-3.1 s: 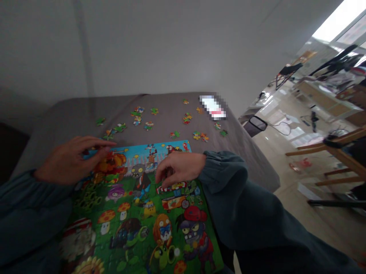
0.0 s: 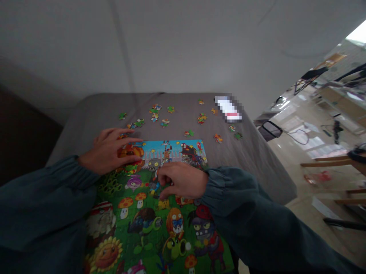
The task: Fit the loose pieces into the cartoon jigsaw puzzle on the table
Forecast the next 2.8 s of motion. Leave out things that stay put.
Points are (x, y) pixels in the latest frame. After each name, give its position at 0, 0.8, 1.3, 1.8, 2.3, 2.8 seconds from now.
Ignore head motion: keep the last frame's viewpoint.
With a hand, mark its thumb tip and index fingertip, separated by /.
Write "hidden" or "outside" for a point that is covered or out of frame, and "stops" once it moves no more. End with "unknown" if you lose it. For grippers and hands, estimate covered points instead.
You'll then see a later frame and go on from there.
orange and blue jigsaw piece: (129, 127) (129, 127) (129, 127) (121, 134) (118, 148) (112, 148)
left hand: (139, 156)/(140, 142) (107, 131)/(107, 126) unknown
right hand: (158, 201)/(162, 187) (189, 133)/(185, 132) (197, 129)/(193, 127) (194, 131)/(190, 129) (193, 131)/(189, 131) (192, 132)/(188, 131)

